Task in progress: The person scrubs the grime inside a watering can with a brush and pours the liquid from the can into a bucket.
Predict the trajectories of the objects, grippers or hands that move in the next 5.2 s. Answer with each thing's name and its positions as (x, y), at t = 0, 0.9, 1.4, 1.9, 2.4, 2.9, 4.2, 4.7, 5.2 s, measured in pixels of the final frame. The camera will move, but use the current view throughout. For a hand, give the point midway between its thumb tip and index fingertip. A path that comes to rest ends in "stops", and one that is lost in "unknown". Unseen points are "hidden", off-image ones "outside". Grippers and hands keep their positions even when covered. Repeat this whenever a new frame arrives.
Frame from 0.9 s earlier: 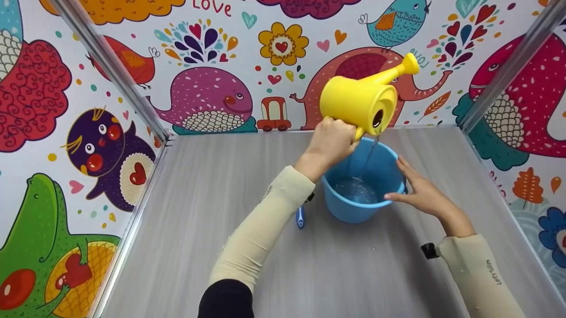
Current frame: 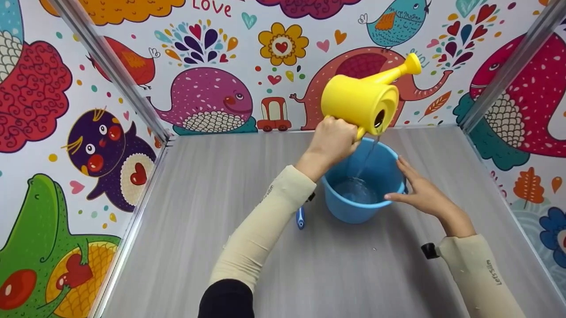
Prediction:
yellow watering can: (359, 104) (360, 107) (361, 109) (361, 112) (358, 117) (358, 122) (319, 142) (293, 151) (256, 168)
left hand: (357, 142) (358, 144) (358, 146) (356, 148) (357, 152) (356, 146) (317, 164) (294, 174) (260, 187)

